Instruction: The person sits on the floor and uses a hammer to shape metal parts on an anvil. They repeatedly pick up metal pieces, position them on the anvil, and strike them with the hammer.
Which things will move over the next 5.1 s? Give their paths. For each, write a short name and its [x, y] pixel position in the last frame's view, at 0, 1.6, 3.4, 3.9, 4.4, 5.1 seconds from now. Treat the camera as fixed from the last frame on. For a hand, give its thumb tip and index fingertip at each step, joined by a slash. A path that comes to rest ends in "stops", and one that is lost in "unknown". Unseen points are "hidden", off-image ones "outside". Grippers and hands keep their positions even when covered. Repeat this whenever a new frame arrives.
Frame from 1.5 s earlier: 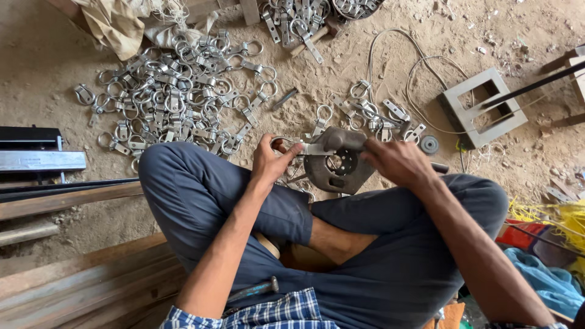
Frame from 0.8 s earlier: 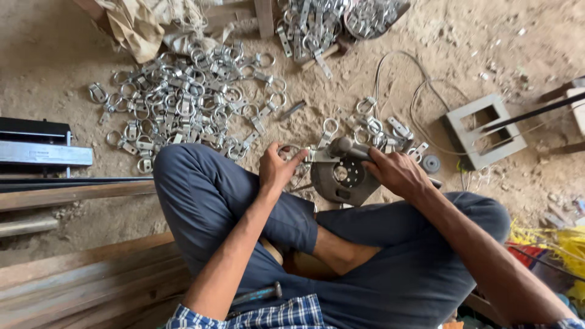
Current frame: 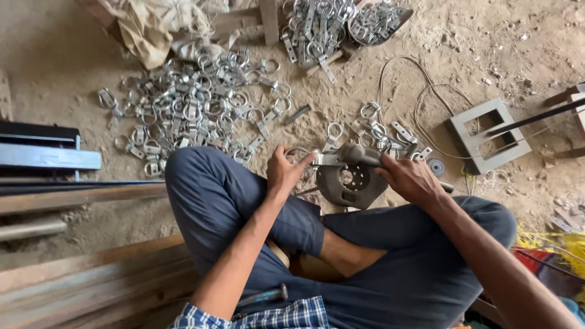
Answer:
hammer with black handle: [384, 164] [406, 147] stops
left hand: [315, 155]/[290, 149] [370, 164]/[373, 145] [369, 188]/[373, 165] [374, 180]/[379, 155] [367, 170]/[374, 147] [364, 171]/[370, 148]
right hand: [379, 171]/[386, 166] [404, 167]/[397, 164] unknown

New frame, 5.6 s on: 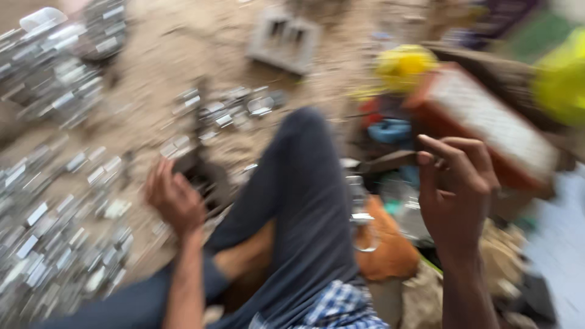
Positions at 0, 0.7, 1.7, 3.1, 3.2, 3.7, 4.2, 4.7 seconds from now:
left hand: [177, 174]/[172, 161] [164, 200]/[176, 191] [169, 199]/[189, 190] [172, 200]/[191, 202] [172, 200]/[190, 206] stops
right hand: [414, 150]/[417, 136] [230, 137]/[224, 150] [215, 138]/[210, 147] [197, 156]/[207, 156] [198, 156]/[205, 154] stops

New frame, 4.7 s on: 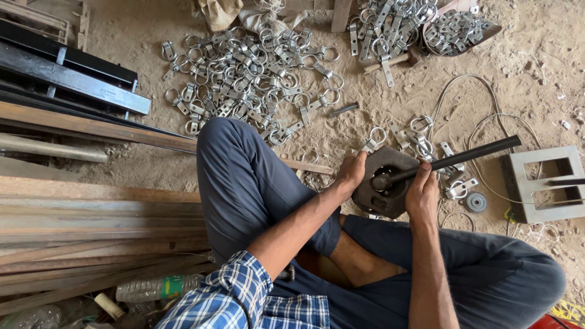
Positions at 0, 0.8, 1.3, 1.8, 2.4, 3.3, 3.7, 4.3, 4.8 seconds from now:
left hand: [362, 153]/[360, 168] [363, 153]/[360, 168] [362, 152]/[361, 167] [362, 153]/[361, 168] [361, 154]/[360, 169] [361, 152]/[359, 170] [361, 152]/[359, 172] [375, 156]/[374, 147] [419, 178]/[426, 152]
right hand: [429, 164]/[423, 161] [429, 164]/[423, 163] [430, 165]/[424, 166] [429, 165]/[422, 166] [431, 166]/[423, 166] [461, 180]/[430, 173] [457, 174]/[420, 169] [458, 177]/[441, 166] [580, 200]/outside

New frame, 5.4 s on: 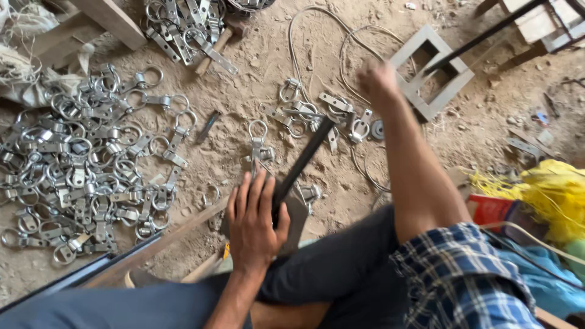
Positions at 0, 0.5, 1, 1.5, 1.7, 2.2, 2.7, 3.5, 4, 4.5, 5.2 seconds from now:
steel ring with strap bracket: hidden hidden hidden hidden hidden [336, 159] [329, 171] [331, 170] [339, 150] [328, 172] [328, 169]
left hand: [281, 205]/[270, 177] [293, 207]/[284, 179] [328, 212]/[318, 187] [276, 216]/[260, 191] [275, 220]/[258, 195] [281, 218]/[265, 195] [282, 226]/[266, 201] [282, 223]/[267, 200] stops
right hand: [370, 69]/[374, 65] [327, 138]/[324, 125] [377, 142]/[376, 134] [331, 161]/[322, 142] [328, 182]/[319, 172] [326, 200]/[331, 179] [328, 182]/[327, 166] [332, 190]/[328, 172] [329, 193]/[331, 159] [329, 191]/[328, 155] [332, 180]/[332, 159]

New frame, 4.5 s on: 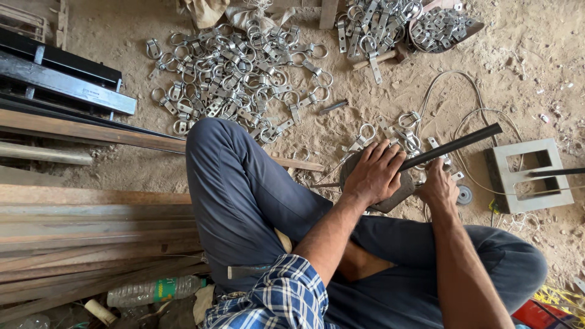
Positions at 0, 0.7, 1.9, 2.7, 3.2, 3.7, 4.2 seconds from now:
steel ring with strap bracket: [423, 178] [421, 178] [439, 172] [438, 171] [424, 175] [439, 173] [421, 178]
right hand: [414, 192]/[432, 166] [419, 187]/[428, 173] [405, 197]/[418, 181] [417, 191]/[423, 177] [418, 191]/[425, 173] [403, 190]/[412, 171] [417, 185]/[422, 174]

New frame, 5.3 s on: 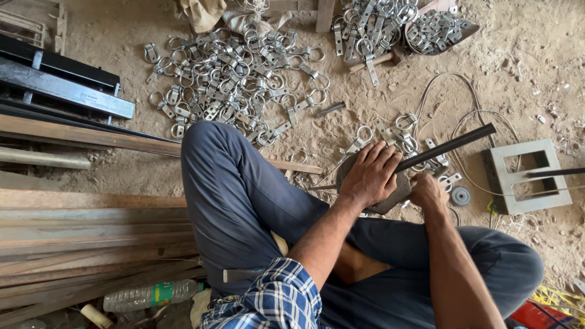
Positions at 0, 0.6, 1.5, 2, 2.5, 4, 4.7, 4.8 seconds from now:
steel ring with strap bracket: [436, 175] [421, 179] [436, 175] [424, 176] [432, 173] [434, 175] [404, 207] [403, 204]
left hand: [395, 173]/[398, 152] [394, 174]/[398, 153] [393, 175]/[396, 154] [393, 175]/[397, 154] [393, 175]/[397, 154] [392, 174]/[396, 152] [383, 236]/[390, 189] [376, 226]/[386, 199]
right hand: [405, 195]/[413, 181] [415, 190]/[425, 178] [401, 201]/[408, 182] [402, 196]/[405, 182] [408, 196]/[417, 181] [400, 198]/[411, 188] [415, 233]/[413, 206] [416, 227]/[405, 201]

